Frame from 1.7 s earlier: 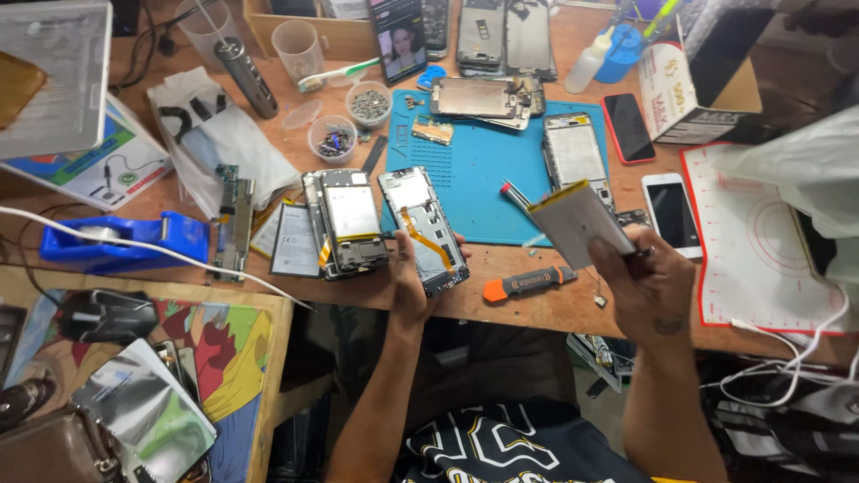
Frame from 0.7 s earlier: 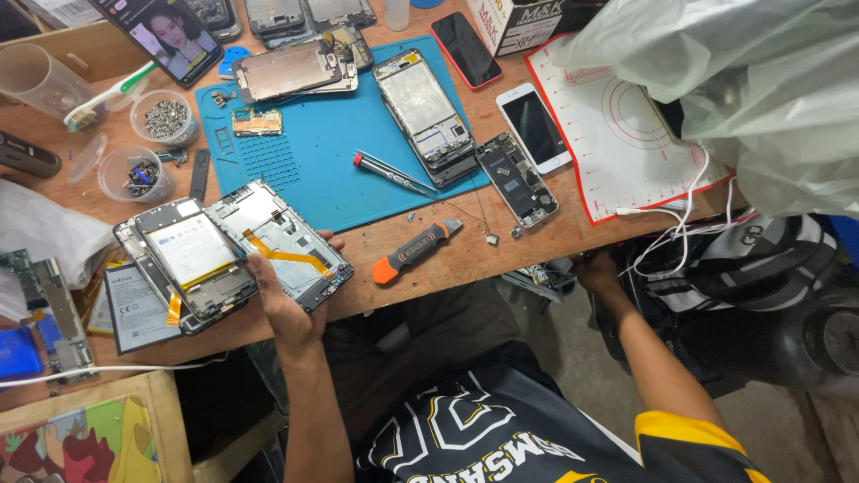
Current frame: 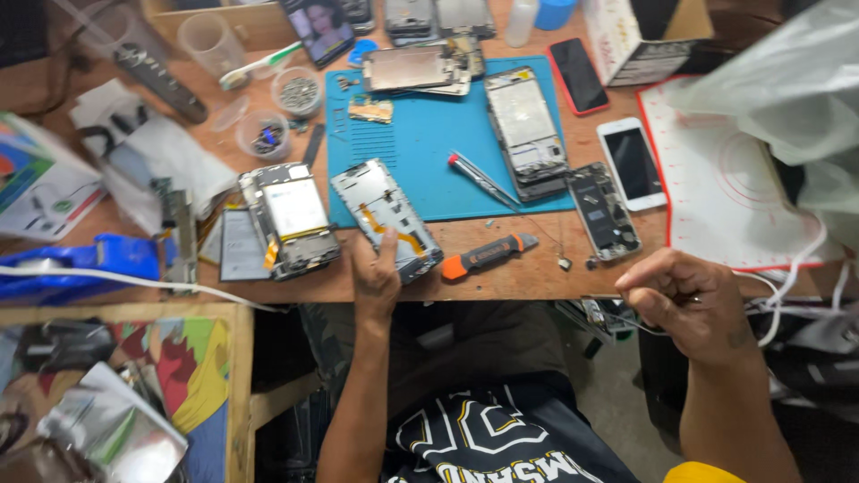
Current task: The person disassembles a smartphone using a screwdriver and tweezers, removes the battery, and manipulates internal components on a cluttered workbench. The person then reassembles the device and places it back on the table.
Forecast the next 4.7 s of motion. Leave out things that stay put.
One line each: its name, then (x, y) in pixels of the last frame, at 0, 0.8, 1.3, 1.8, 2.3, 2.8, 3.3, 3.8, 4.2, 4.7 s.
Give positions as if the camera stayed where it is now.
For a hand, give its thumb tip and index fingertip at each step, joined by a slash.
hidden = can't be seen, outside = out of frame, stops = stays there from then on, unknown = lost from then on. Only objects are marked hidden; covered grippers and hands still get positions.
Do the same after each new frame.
thin metal pry tool: (628, 297) (483, 274) (410, 263) (392, 233) (373, 203) (379, 186) (370, 204) (390, 200) (393, 204) (408, 189)
left hand: (388, 228)/(395, 225) (379, 227)/(386, 222) (371, 230)/(383, 219) (372, 231)/(387, 223) (364, 229)/(388, 227) stops
right hand: (632, 295)/(626, 286) (433, 253)/(434, 245) (423, 276)/(415, 265) (418, 266)/(415, 257) (378, 218)/(372, 207) (385, 212)/(390, 205) (384, 213)/(383, 209) (394, 216)/(394, 214) (397, 218)/(399, 217) (400, 216)/(406, 215)

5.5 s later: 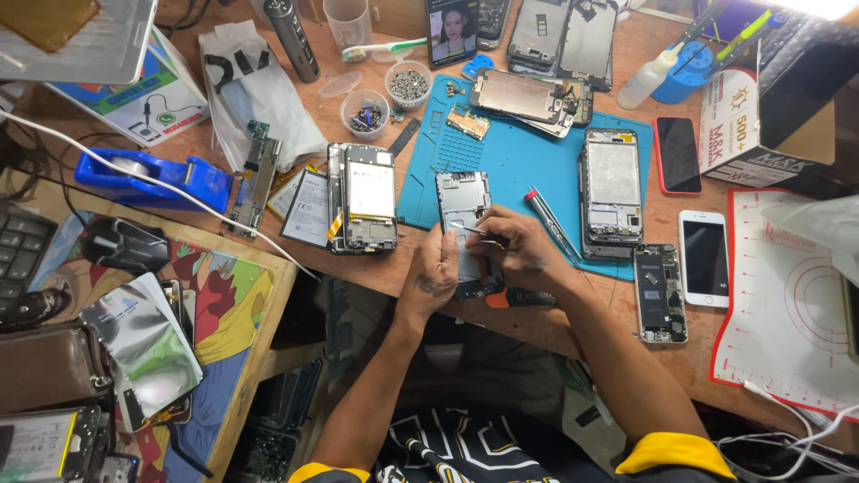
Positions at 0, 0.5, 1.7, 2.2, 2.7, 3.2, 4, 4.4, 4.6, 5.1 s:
opened smartphone frame with silver plate: (468, 233) (465, 228) (469, 223) (458, 212) stops
orange flex cable: (481, 253) (483, 256) (491, 239) (488, 247) (456, 263) (354, 374) hidden hidden hidden hidden
thin metal pry tool: (483, 233) (493, 232) (523, 197) (509, 202) (527, 186) hidden hidden hidden hidden (505, 172)
left hand: (453, 227)/(463, 234) (459, 229)/(465, 225) (456, 236)/(447, 211) (476, 251)/(477, 263) (445, 275)/(443, 286) (330, 368)/(327, 366) outside outside outside (355, 362)/(353, 363)
right hand: (473, 251)/(471, 245) (481, 247)/(479, 242) (507, 219)/(510, 213) (499, 226)/(500, 224) (516, 202)/(513, 207) (513, 191)/(514, 200) (507, 172)/(506, 182) (504, 161)/(501, 168) (503, 163)/(505, 170) (512, 182)/(508, 181)

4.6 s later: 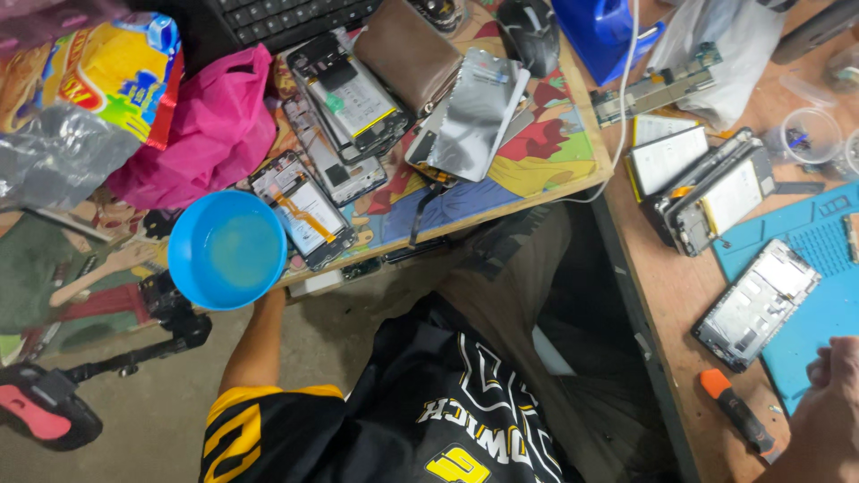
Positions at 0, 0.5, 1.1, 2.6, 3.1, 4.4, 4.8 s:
red-capped precision screwdriver: hidden hidden hidden outside outside (803, 362) (811, 355)
left hand: (288, 234)/(278, 229) (545, 309)/(539, 306) (731, 383)/(762, 360) (751, 328)/(760, 316) (718, 369)/(741, 341) (730, 364)/(748, 336) (733, 363)/(753, 335)
right hand: (846, 345)/(835, 349) outside outside (848, 430)/outside outside (749, 358)/(809, 339) (769, 363)/(836, 347)

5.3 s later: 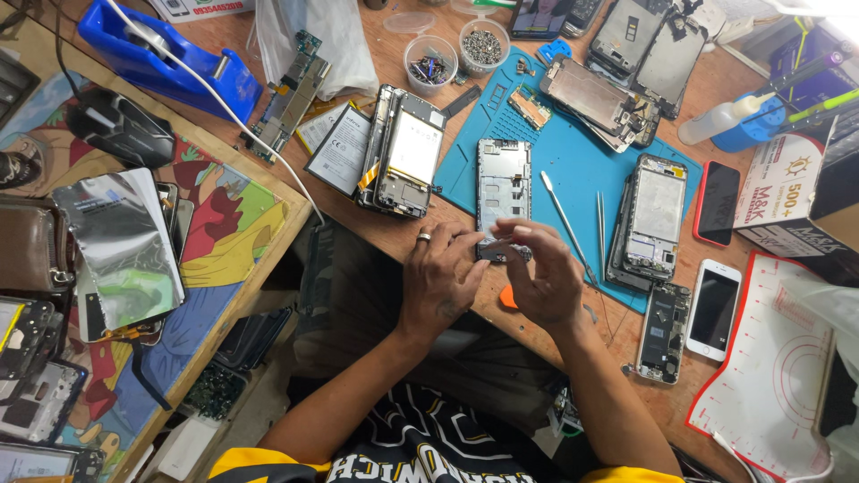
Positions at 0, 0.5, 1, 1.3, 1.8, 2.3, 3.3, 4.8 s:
red-capped precision screwdriver: (511, 237) (515, 249) (515, 248) (512, 248) (518, 243) (513, 246) (545, 241) (602, 232)
left hand: (484, 265)/(480, 234) (488, 267)/(481, 239) (489, 262)/(482, 243) (489, 262)/(483, 243) (491, 262)/(482, 244) (493, 263)/(483, 244) (492, 259)/(488, 249) (473, 113)/(453, 112)
right hand: (505, 254)/(518, 234) (499, 262)/(511, 242) (505, 255)/(518, 225) (504, 253)/(522, 225) (509, 253)/(528, 219) (502, 261)/(522, 226) (547, 244)/(576, 214) (601, 225)/(637, 195)

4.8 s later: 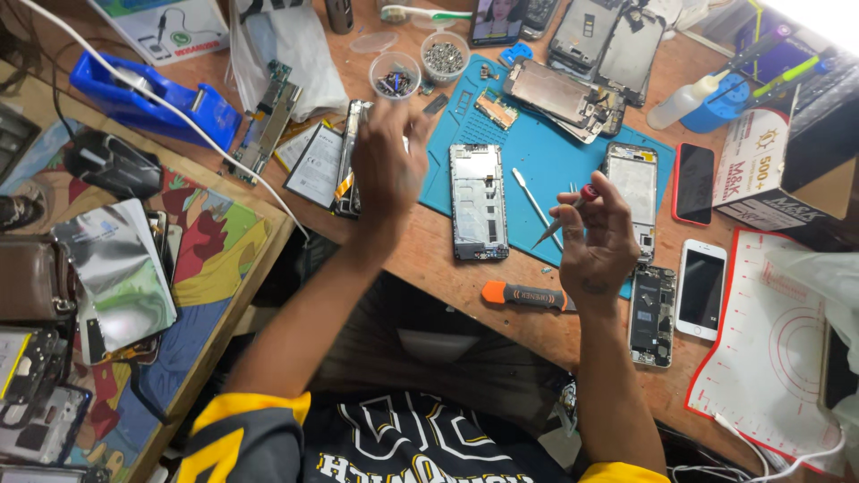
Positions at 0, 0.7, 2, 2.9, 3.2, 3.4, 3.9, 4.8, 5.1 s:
red-capped precision screwdriver: (566, 216) (553, 216) (534, 222) (541, 227) stops
left hand: (430, 118)/(411, 118) (498, 196)/(490, 172) (468, 238)/(462, 239) stops
right hand: (565, 210)/(595, 177) (536, 216)/(546, 185) (520, 227)/(525, 199) (482, 285)/(484, 264) (483, 287)/(482, 263) (489, 278)/(482, 264) (487, 282)/(482, 266) (480, 277)/(483, 267) (490, 269)/(489, 262)

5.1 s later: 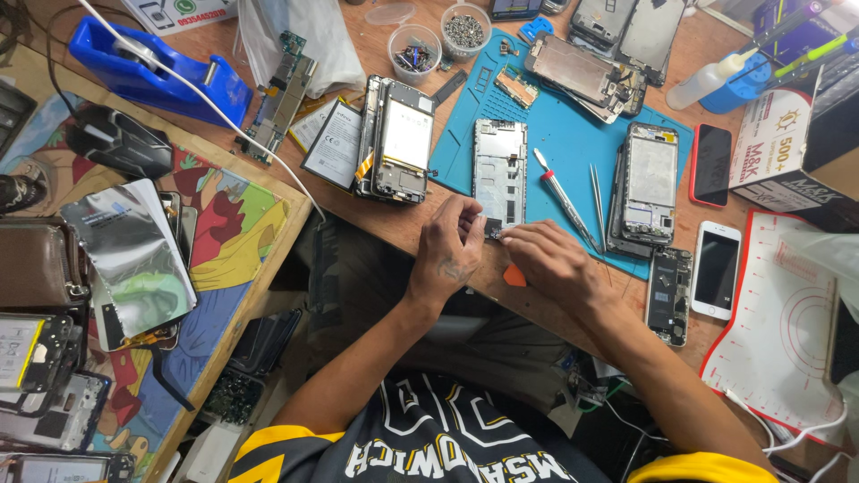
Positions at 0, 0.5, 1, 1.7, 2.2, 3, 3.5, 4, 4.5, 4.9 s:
metal tweezers: (597, 207) (597, 207) (597, 207) (597, 207) (597, 207) (597, 207) (606, 186) (567, 213) (564, 221) (558, 217)
left hand: (485, 218)/(479, 211) (487, 226)/(490, 205) (485, 223)/(483, 223) (491, 228)/(487, 212) (504, 248)/(502, 222) (503, 246)/(498, 224) (501, 245)/(495, 223) (502, 248)/(498, 220) stops
right hand: (510, 247)/(510, 241) (542, 230)/(546, 212) (558, 201)/(566, 188) (555, 205)/(565, 203) (544, 216)/(555, 202) (522, 245)/(519, 231) (588, 210)/(605, 204) (575, 242)/(561, 224) (569, 250)/(563, 235) (565, 247)/(560, 236)

